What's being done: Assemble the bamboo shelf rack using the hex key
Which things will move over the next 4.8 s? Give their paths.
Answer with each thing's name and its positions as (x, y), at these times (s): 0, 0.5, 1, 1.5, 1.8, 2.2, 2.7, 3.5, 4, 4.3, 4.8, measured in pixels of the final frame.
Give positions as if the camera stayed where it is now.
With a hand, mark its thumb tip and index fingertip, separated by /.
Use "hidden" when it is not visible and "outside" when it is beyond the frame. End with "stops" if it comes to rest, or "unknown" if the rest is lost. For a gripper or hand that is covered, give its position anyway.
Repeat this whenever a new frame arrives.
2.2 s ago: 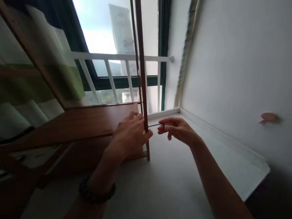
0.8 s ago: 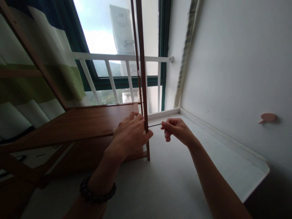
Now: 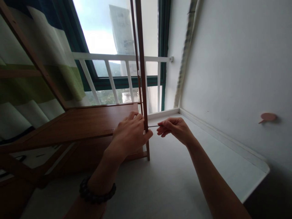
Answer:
right hand: (164, 123)/(158, 125) (164, 124)/(158, 120) (162, 123)/(164, 136) (165, 131)/(157, 122) (165, 127)/(157, 124) (161, 118)/(155, 120) (162, 122)/(157, 130) (161, 124)/(160, 133) (166, 130)/(160, 125) (165, 126)/(159, 125) (163, 120)/(160, 120)

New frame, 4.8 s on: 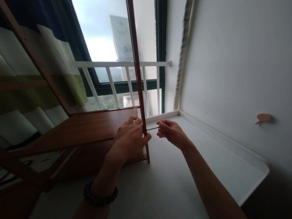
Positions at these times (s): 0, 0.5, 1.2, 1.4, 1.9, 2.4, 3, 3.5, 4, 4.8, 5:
left hand: (149, 132)/(145, 134) (149, 132)/(145, 133) (149, 130)/(145, 130) (149, 131)/(145, 131) (145, 134)/(145, 130) (146, 134)/(145, 130) (145, 134)/(145, 130) (145, 134)/(144, 130) (144, 134)/(144, 130) (143, 136)/(143, 133) (142, 136)/(142, 132)
right hand: (162, 124)/(158, 124) (161, 127)/(160, 134) (163, 131)/(157, 125) (162, 128)/(157, 128) (162, 126)/(157, 122) (161, 129)/(156, 122) (159, 126)/(162, 137) (158, 127)/(161, 138) (162, 128)/(158, 126) (156, 121)/(154, 128) (158, 121)/(155, 126)

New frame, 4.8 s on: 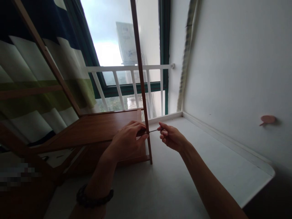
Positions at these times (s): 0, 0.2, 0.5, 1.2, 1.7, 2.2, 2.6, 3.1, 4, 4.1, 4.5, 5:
small metal hex key: (155, 131) (155, 131) (155, 131) (154, 130) (152, 131) (164, 118) (158, 110) (154, 111) (144, 107) stops
left hand: (148, 135)/(148, 132) (147, 135)/(147, 131) (147, 136)/(147, 131) (150, 132)/(147, 132) (150, 131)/(147, 131) (149, 131)/(147, 131) (134, 110)/(135, 108) (141, 112)/(140, 110) (143, 111)/(142, 112) unknown
right hand: (160, 122)/(158, 128) (161, 122)/(159, 127) (163, 127)/(159, 131) (159, 129)/(161, 139) (155, 132)/(154, 137) (167, 121)/(164, 125) (160, 111)/(159, 115) (155, 110)/(155, 115) (147, 106)/(145, 110) stops

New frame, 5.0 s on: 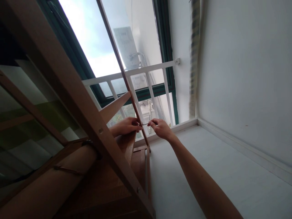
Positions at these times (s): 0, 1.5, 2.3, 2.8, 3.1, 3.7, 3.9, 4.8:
left hand: (144, 129)/(144, 127) (146, 126)/(144, 124) (148, 126)/(146, 127) stops
right hand: (150, 122)/(147, 126) (149, 122)/(148, 128) (151, 121)/(151, 127) (151, 117)/(150, 127) (152, 119)/(152, 118) (151, 119)/(152, 126) (150, 121)/(152, 127) (152, 121)/(150, 120)

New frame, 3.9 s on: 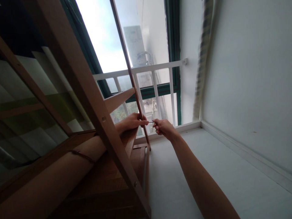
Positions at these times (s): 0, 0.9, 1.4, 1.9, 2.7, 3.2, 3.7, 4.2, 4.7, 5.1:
left hand: (150, 123)/(147, 124) (149, 124)/(147, 124) (150, 124)/(147, 125) (150, 127)/(147, 126) (151, 125)/(148, 125) (151, 125)/(147, 125) (151, 124)/(147, 125) (147, 129)/(146, 126) stops
right hand: (152, 119)/(154, 125) (154, 119)/(152, 117) (152, 117)/(154, 125) (154, 121)/(151, 120) (153, 114)/(153, 122) (154, 122)/(153, 121) (152, 119)/(154, 124) (153, 119)/(152, 122) (152, 117)/(153, 122) (153, 116)/(155, 119)

